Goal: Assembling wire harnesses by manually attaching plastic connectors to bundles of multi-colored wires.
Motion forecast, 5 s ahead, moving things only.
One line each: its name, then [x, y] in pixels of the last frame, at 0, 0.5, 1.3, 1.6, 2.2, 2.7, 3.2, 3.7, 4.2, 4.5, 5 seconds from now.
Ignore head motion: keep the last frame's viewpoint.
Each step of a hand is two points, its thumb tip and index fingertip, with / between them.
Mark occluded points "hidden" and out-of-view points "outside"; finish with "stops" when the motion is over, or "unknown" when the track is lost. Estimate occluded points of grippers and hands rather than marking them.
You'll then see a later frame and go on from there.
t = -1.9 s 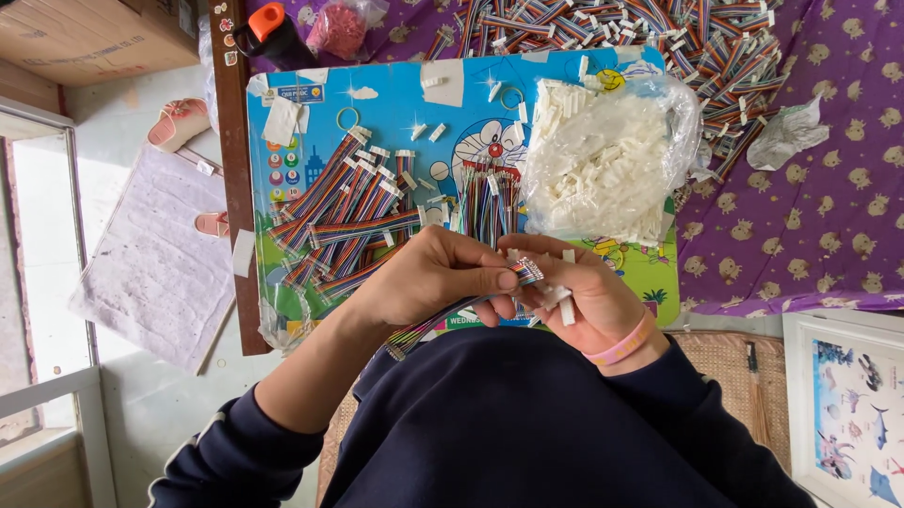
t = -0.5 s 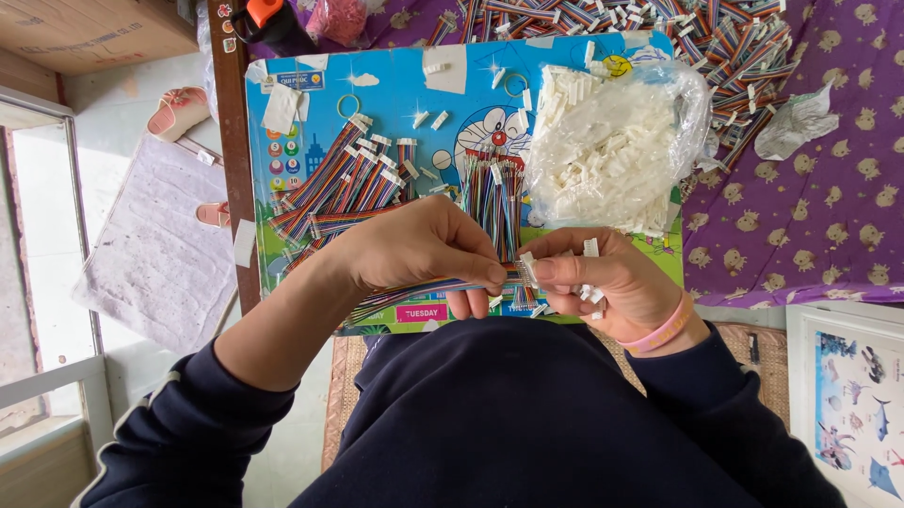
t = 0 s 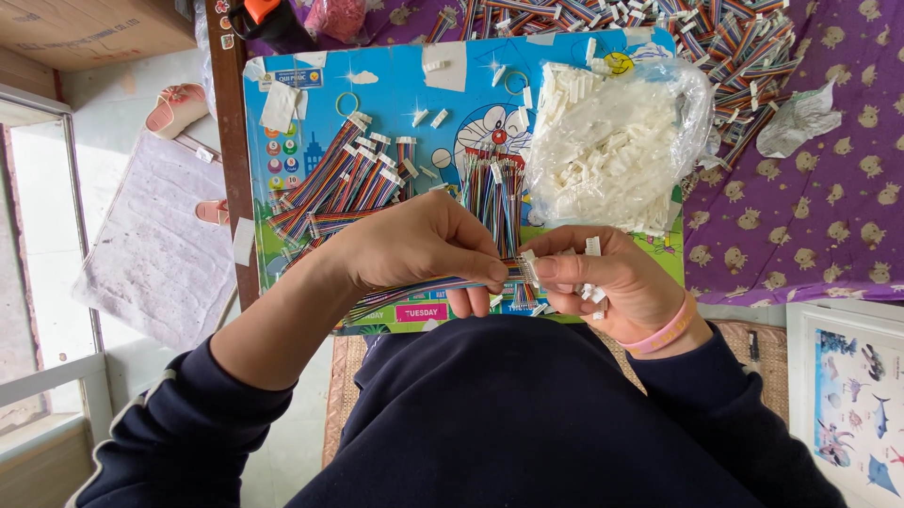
handful of white plastic connectors: [590, 285] [587, 287] [582, 293] [583, 291] [583, 295] [590, 296] [588, 296] [588, 296] [584, 299] [583, 287] [570, 284]
left hand: [507, 278]/[507, 289] [506, 273]/[507, 286] [499, 277]/[501, 292] [502, 276]/[505, 290] [499, 287]/[500, 297] [504, 295]/[504, 305] [506, 289]/[509, 299] [511, 288]/[509, 301] [512, 288]/[514, 305] [518, 279]/[523, 298] [509, 287]/[513, 310]
right hand: [539, 273]/[523, 252] [537, 272]/[527, 249] [524, 269]/[516, 255] [528, 268]/[523, 254] [528, 276]/[525, 260] [532, 281]/[520, 264] [531, 279]/[523, 264] [531, 276]/[530, 266] [527, 281]/[529, 271] [529, 272]/[531, 262] [516, 281]/[518, 275]

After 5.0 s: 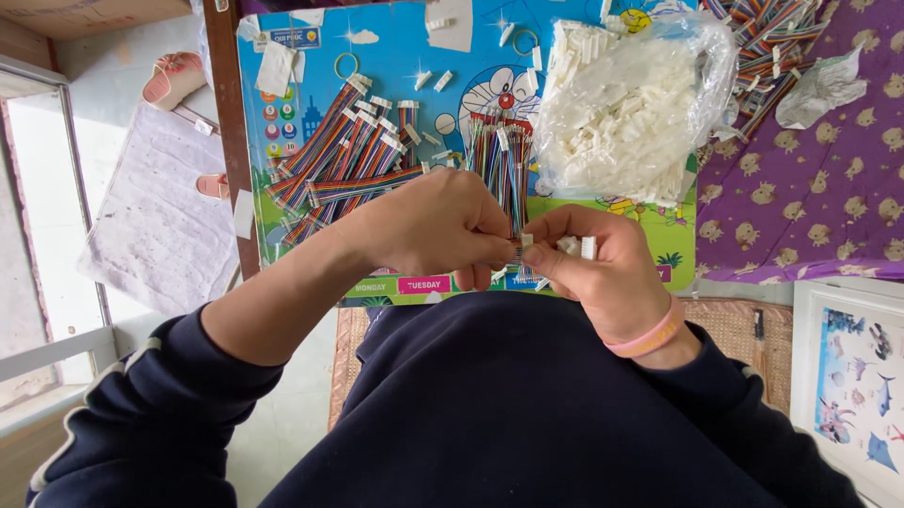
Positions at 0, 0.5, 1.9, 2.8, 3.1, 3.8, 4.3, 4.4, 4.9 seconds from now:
multi-colored ribbon wire: [442, 257] [445, 250] [441, 210] [426, 202] [362, 188] stops
multi-colored ribbon wire: hidden hidden hidden [519, 211] [519, 211] [525, 169] [555, 187] [554, 189] [525, 210]
handful of white plastic connectors: [579, 250] [585, 249] [586, 259] [581, 249] [604, 242] [579, 203] [609, 212] [604, 215] [574, 267]
white plastic connector: [527, 244] [528, 239] [539, 213] [511, 197] [420, 177] stops
left hand: [515, 252]/[519, 276] [512, 232]/[513, 256] [513, 224]/[512, 226] [489, 197]/[490, 208] [419, 180]/[416, 163] [541, 286]/[559, 268] [524, 300]/[541, 288] [498, 289]/[519, 281] [520, 193]/[553, 201]
right hand: [522, 247]/[524, 241] [527, 244]/[530, 236] [543, 216]/[539, 212] [540, 204]/[527, 203] [589, 191]/[574, 220] [546, 207]/[549, 215] [574, 211]/[577, 217] [568, 211]/[572, 219] [540, 217]/[539, 231]

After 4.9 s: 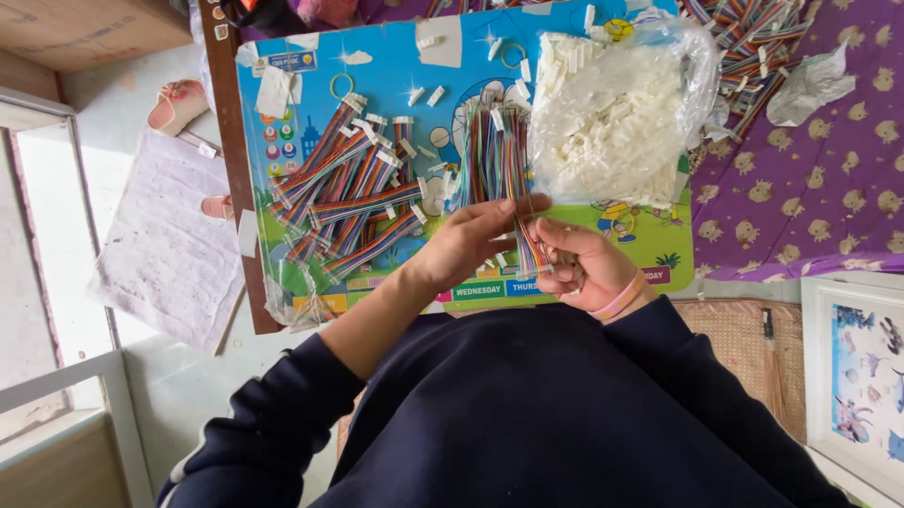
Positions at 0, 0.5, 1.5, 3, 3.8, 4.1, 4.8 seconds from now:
multi-colored ribbon wire: [521, 219] [487, 166] [495, 178] [484, 269] [474, 290] [475, 290] [452, 284]
handful of white plastic connectors: [573, 272] [559, 271] [578, 268] [587, 263] [575, 265] [565, 268] [567, 254]
left hand: [516, 202]/[549, 208] [511, 203]/[522, 214] [514, 173]/[527, 192] [543, 233]/[550, 247] [527, 266]/[532, 278] [530, 263]/[532, 277] [519, 265]/[527, 278]
right hand: [537, 225]/[537, 239] [521, 223]/[528, 255] [518, 270]/[540, 303] [547, 203]/[543, 236] [540, 229]/[521, 213] [536, 210]/[518, 206] [529, 246]/[509, 241]

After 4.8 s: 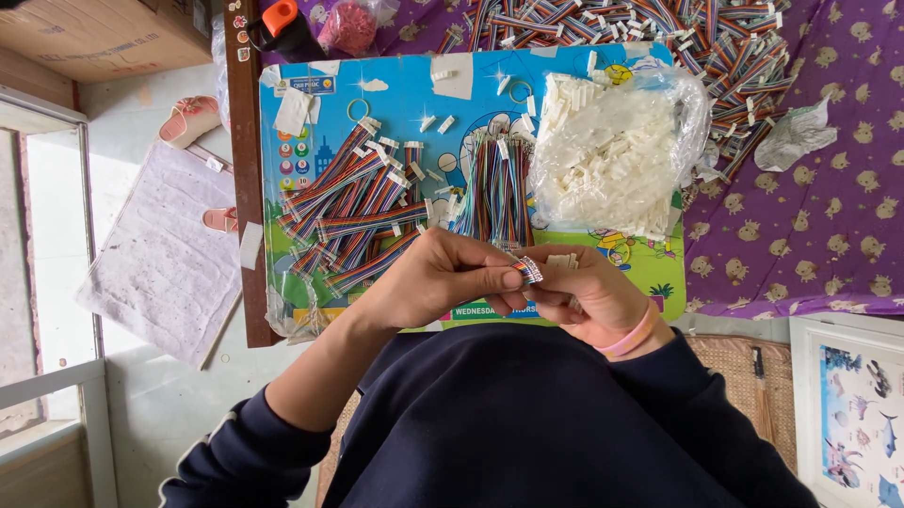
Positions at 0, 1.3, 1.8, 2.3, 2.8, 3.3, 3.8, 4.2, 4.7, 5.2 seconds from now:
multi-colored ribbon wire: [459, 294] [436, 294] [438, 297] [439, 303] [435, 299] [437, 289] [437, 289] [436, 291] [428, 294] [434, 281]
white plastic connector: hidden [523, 275] [524, 279] [525, 282] [522, 279] [522, 277] [521, 280] [515, 272] [505, 277] [513, 260]
left hand: [522, 280]/[529, 293] [503, 293]/[506, 295] [503, 294]/[506, 298] [505, 300]/[508, 303] [505, 294]/[507, 301] [505, 290]/[510, 301] [504, 289]/[508, 297] [498, 284]/[501, 300] [483, 286]/[489, 309] [494, 271]/[487, 294]
right hand: [530, 266]/[511, 261] [535, 279]/[522, 267] [536, 282]/[521, 270] [536, 285]/[525, 272] [531, 285]/[522, 271] [530, 280]/[520, 269] [527, 284]/[524, 272] [519, 278]/[516, 269] [501, 277]/[501, 265] [514, 267]/[516, 259]

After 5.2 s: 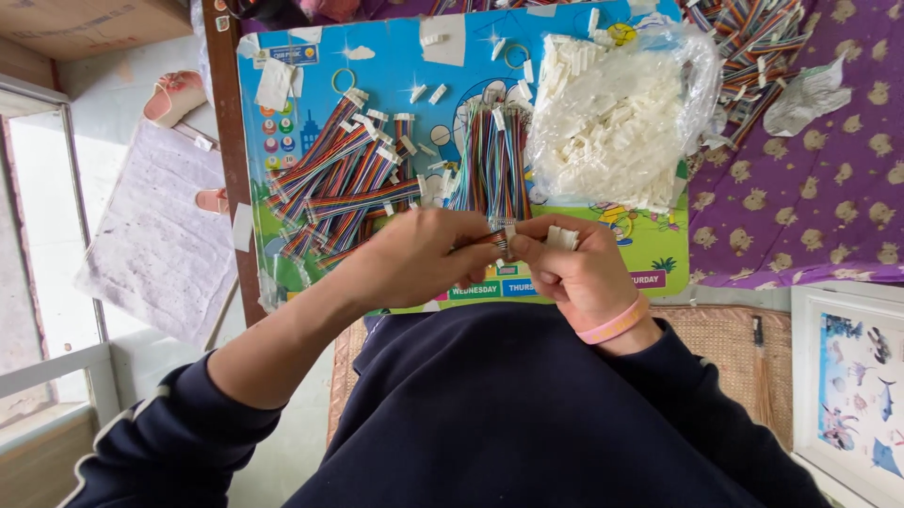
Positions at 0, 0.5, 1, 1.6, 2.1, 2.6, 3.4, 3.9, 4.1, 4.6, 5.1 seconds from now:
multi-colored ribbon wire: [427, 261] [414, 264] [380, 209] [362, 196] stops
multi-colored ribbon wire: hidden hidden [518, 165] [515, 174] [515, 163] [510, 125] [488, 247] [478, 271] [475, 270] [477, 256] [463, 247]
handful of white plastic connectors: [564, 240] [549, 236] hidden hidden [567, 252] hidden hidden [577, 239] [577, 229] [577, 241] [565, 214]
white plastic connector: [510, 237] [496, 236] hidden hidden [421, 183] [421, 183] hidden hidden hidden hidden hidden
left hand: [491, 249]/[485, 272] [480, 249]/[476, 274] [447, 197]/[449, 188] [495, 195]/[496, 208] [488, 180]/[509, 204] [529, 217]/[513, 246] [544, 190]/[545, 205] [541, 223]/[543, 247] [538, 227]/[538, 249] [528, 209]/[533, 226] [513, 196]/[518, 208]
right hand: [512, 243]/[515, 235] [504, 237]/[499, 229] [544, 207]/[535, 217] [519, 202]/[522, 239] [528, 200]/[520, 217] [530, 225]/[522, 231] [566, 164]/[537, 181] [538, 189]/[526, 197] [530, 202]/[527, 209] [539, 176]/[538, 204] [562, 175]/[525, 159]

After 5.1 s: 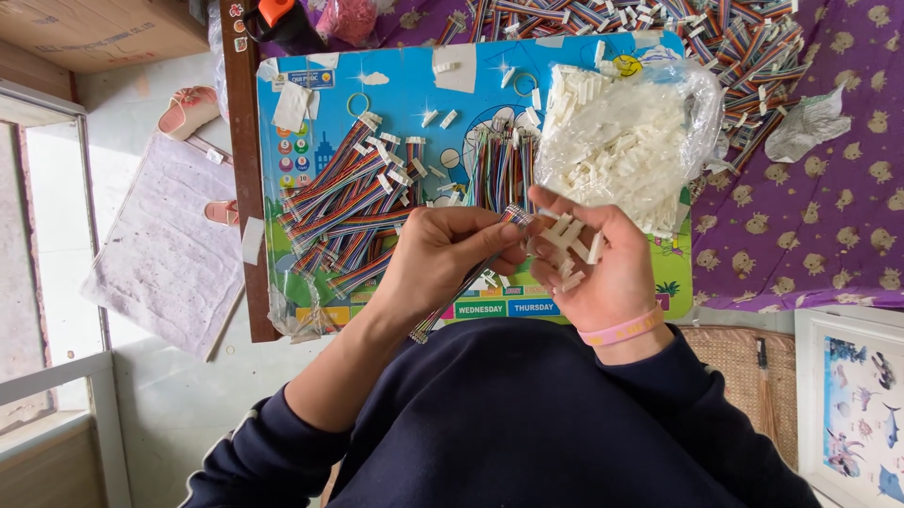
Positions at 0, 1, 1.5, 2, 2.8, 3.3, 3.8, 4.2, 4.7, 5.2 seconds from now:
multi-colored ribbon wire: [470, 277] [444, 292] [433, 292] [433, 295] [433, 300] [437, 300] [433, 281] [425, 272] [365, 233] [373, 226]
handful of white plastic connectors: [569, 247] [572, 303] [586, 296] [590, 301] [583, 296] [577, 276] [573, 279] [561, 286] hidden hidden
white plastic connector: hidden hidden [528, 273] [525, 280] [518, 278] [518, 269] [514, 266] [510, 254] hidden hidden
left hand: [520, 230]/[525, 241] [513, 284]/[517, 289] [509, 290]/[511, 291] [509, 293]/[511, 296] [505, 291]/[507, 298] [507, 280]/[507, 297] [504, 273]/[505, 296] [498, 261]/[485, 287] [426, 230]/[418, 202] [514, 228]/[518, 238]
right hand: [567, 210]/[531, 193] [528, 279]/[513, 261] [541, 277]/[522, 257] [536, 283]/[521, 265] [519, 279]/[511, 268] [519, 275]/[517, 265] [514, 273]/[513, 265] [509, 259]/[509, 251] [515, 239]/[546, 233] [550, 216]/[559, 232]

